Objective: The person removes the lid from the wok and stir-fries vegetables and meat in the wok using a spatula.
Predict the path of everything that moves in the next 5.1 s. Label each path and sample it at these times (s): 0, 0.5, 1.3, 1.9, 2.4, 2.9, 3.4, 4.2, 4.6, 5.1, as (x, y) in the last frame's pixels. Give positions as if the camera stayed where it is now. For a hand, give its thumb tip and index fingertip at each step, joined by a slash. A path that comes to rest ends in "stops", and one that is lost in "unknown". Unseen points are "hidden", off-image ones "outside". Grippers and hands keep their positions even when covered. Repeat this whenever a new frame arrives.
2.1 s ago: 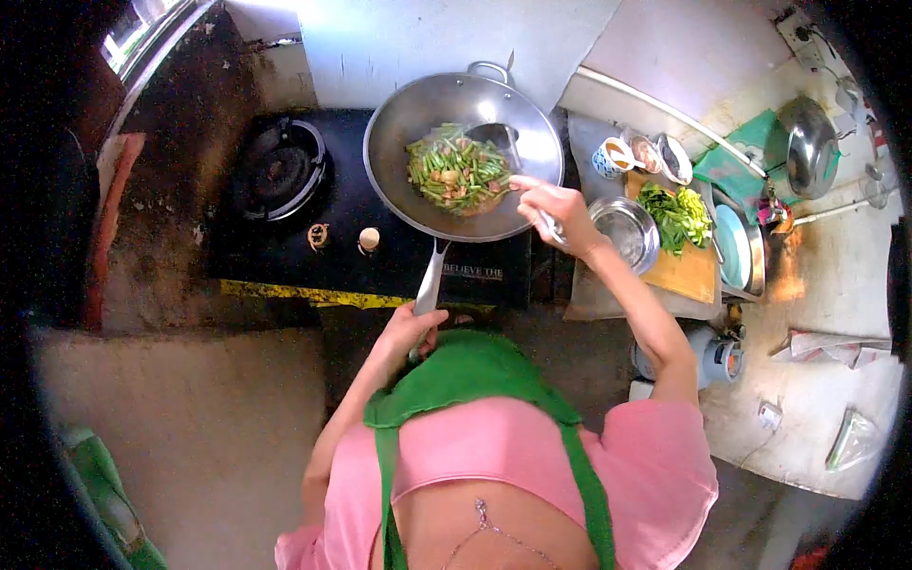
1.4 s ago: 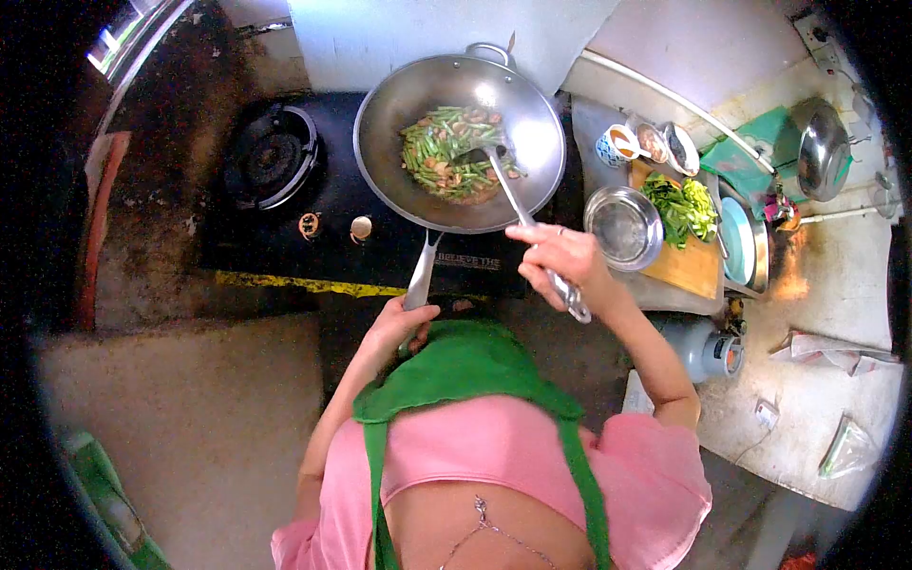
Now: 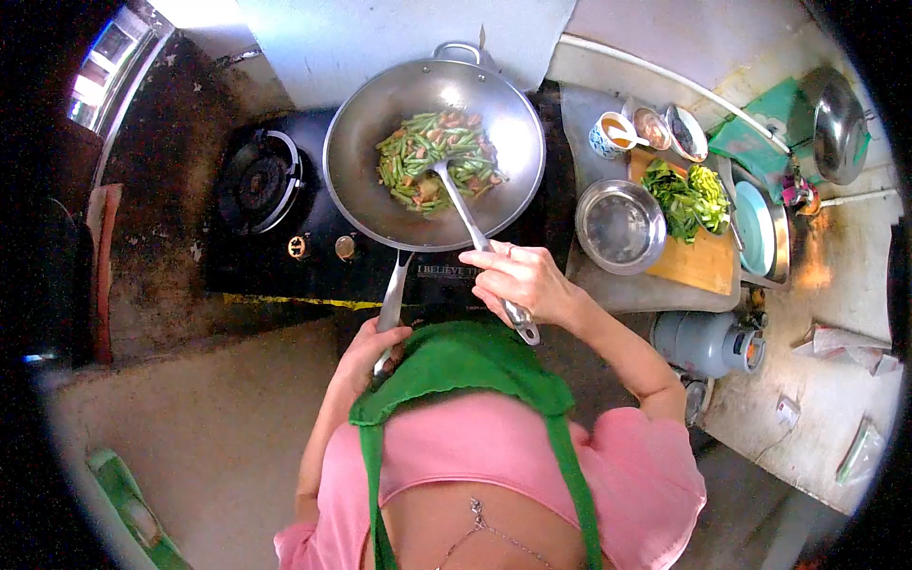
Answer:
metal spatula: (476, 232) (525, 200) (561, 147) (543, 149) (560, 153) (507, 168) (519, 173) (608, 173) (712, 267) (677, 280)
green bean piece: hidden hidden hidden hidden hidden hidden hidden (496, 128) (651, 215) (600, 228)
right hand: (481, 290)/(492, 284) (534, 254)/(543, 250) (567, 158)/(564, 154) (584, 135)/(570, 139) (615, 153)/(602, 156) (509, 198)/(513, 195) (528, 189)/(528, 192) (676, 187)/(662, 186) (755, 288)/(744, 289) (668, 298)/(669, 296)

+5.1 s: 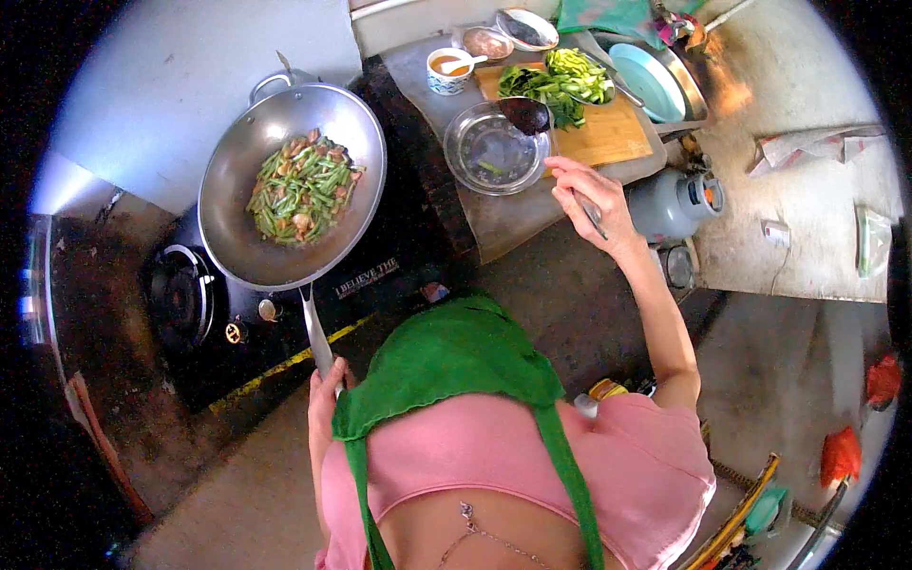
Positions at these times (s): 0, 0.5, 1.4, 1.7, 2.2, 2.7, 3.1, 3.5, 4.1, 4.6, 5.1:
metal spatula: (560, 165) (521, 197) (535, 166) (530, 160) (521, 156) (392, 145) (365, 141) (378, 159) (376, 170) (373, 174) (349, 223)
right hand: (561, 188)/(561, 186) (528, 223)/(526, 216) (534, 188)/(538, 185) (528, 186)/(531, 181) (523, 176)/(523, 174) (385, 160)/(386, 157) (359, 157)/(358, 158) (369, 175)/(369, 174) (371, 182)/(366, 182) (371, 181)/(368, 183) (354, 273)/(353, 266)

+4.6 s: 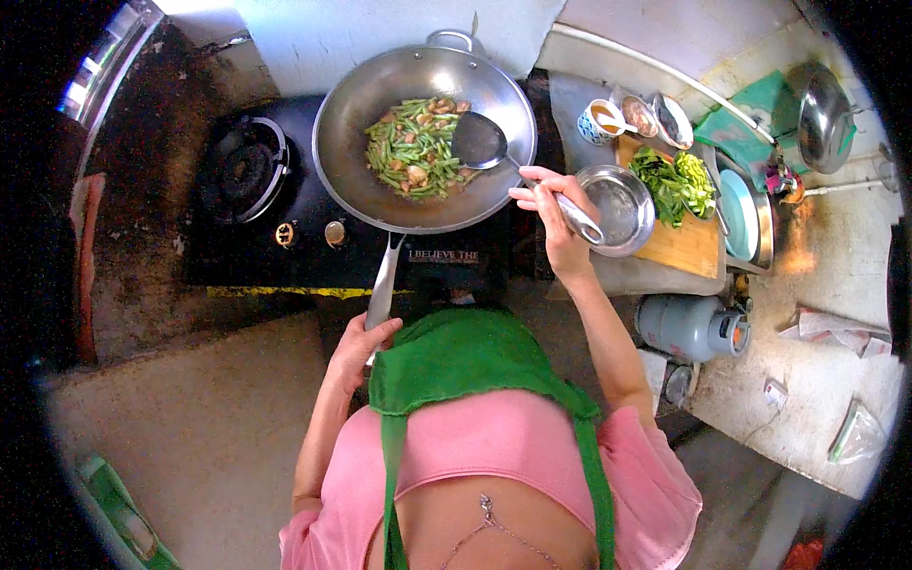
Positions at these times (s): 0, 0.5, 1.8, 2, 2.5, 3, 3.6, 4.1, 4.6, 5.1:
metal spatula: (526, 178) (485, 206) (454, 207) (454, 207) (454, 207) (454, 207) (454, 207) (452, 204) (512, 137) (507, 133)
green bean piece: (574, 201) (574, 201) (574, 201) (574, 201) (603, 214) (614, 207) (568, 149) hidden hidden hidden
left hand: (398, 319)/(389, 327) (390, 316)/(377, 322) (383, 317)/(367, 322) (383, 317)/(363, 322) (385, 316)/(367, 322) (369, 306)/(354, 292) (475, 292)/(476, 294) (347, 316)/(336, 309) (376, 321)/(374, 319) (376, 323)/(376, 321)
right hand: (542, 188)/(537, 186) (486, 255)/(493, 249) (581, 211)/(588, 207) (591, 211)/(597, 208) (617, 221)/(621, 214) (626, 220)/(631, 221) (588, 168)/(592, 163) (487, 258)/(478, 251) (532, 137)/(536, 141) (519, 123)/(512, 130)

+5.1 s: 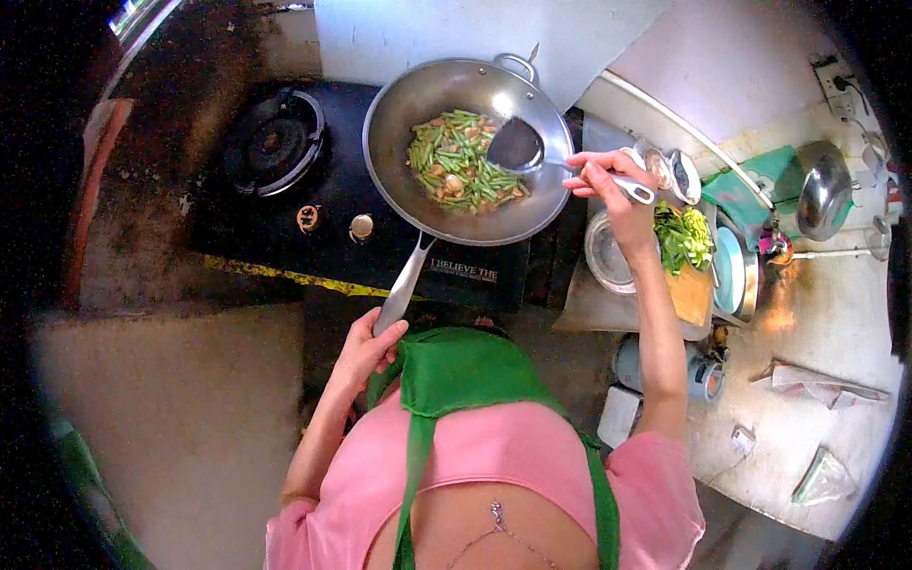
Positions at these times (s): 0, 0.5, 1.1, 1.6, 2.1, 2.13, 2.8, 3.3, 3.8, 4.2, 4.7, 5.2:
metal spatula: (564, 165) (535, 147) (550, 159) (622, 179) (664, 184) (664, 180) (634, 65) (598, 51) (699, 206) (705, 292) (700, 245) (620, 216)
shallow steel bowl: (621, 252) (621, 252) (621, 252) (621, 252) (619, 252) (622, 252) (594, 155) (535, 163) (570, 205) (627, 243) (611, 249) (634, 247)
green bean piece: hidden hidden hidden (572, 145) (655, 164) (654, 163) (494, 32) (448, 28) (609, 171) (685, 261) (654, 255) hidden
left hand: (407, 323)/(401, 321) (405, 321)/(398, 321) (404, 320)/(396, 322) (559, 286)/(557, 291) (598, 277)/(599, 277) (598, 276)/(599, 277) (577, 217)/(589, 223) (537, 231)/(555, 238) (532, 226)/(535, 230) (595, 253)/(591, 262) (588, 271)/(591, 278) (621, 280)/(616, 279)
right hand: (592, 161)/(582, 166) (539, 145)/(538, 147) (590, 158)/(580, 161) (684, 193)/(676, 200) (722, 200)/(716, 208) (723, 197)/(716, 204) (739, 94)/(726, 104) (707, 65)/(693, 76) (777, 237)/(762, 245) (715, 348)/(724, 345) (726, 295)/(725, 293) (654, 277)/(659, 266)

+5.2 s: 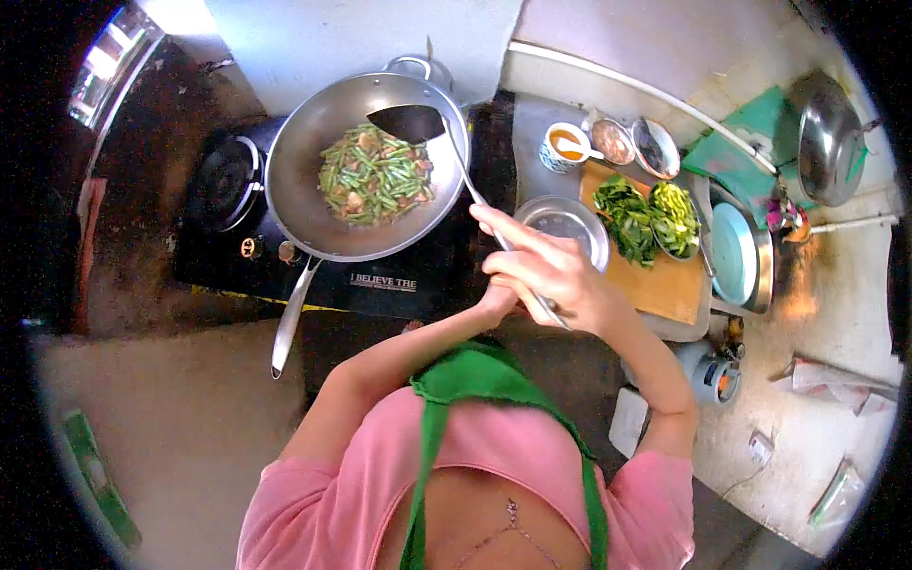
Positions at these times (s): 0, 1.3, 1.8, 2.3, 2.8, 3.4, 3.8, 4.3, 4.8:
steel wok: (368, 167) (348, 170) (347, 170) stops
metal spatula: (483, 208) (350, 169) (339, 142) (392, 148) (347, 142) (339, 130) (331, 131) (290, 189) (291, 208)
left hand: (545, 281)/(545, 280) (300, 327)/(308, 332) (303, 327)/(311, 331) (299, 325)/(305, 328) (298, 325)/(303, 334) (129, 442)/(120, 393) (153, 566)/(125, 544) (154, 560)/(127, 539) (151, 554)/(127, 533)
right hand: (506, 282)/(504, 267) (316, 121)/(348, 127) (336, 101)/(344, 122) (404, 124)/(403, 141) (334, 140)/(355, 136) (348, 127)/(354, 134) (337, 139)/(337, 137) (313, 214)/(312, 213) (315, 240)/(309, 238)

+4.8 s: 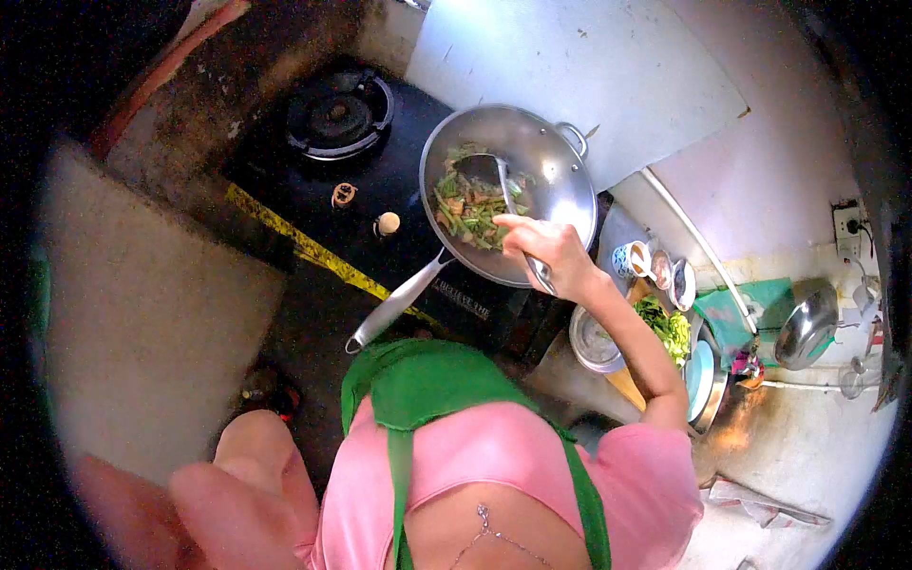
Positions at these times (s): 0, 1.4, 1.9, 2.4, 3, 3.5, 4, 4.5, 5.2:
metal spatula: (513, 214) (565, 214) (534, 169) (510, 125) (527, 228) (557, 292) (596, 192) (575, 164) (528, 124)
left hand: outside (431, 311)/(417, 325) stops
right hand: (517, 253)/(520, 249) (570, 235)/(568, 235) (536, 186)/(533, 188) (504, 94)/(498, 110) (522, 238)/(527, 238) (568, 341)/(564, 333) (588, 164)/(591, 178) (565, 169)/(573, 169) (533, 94)/(527, 105)

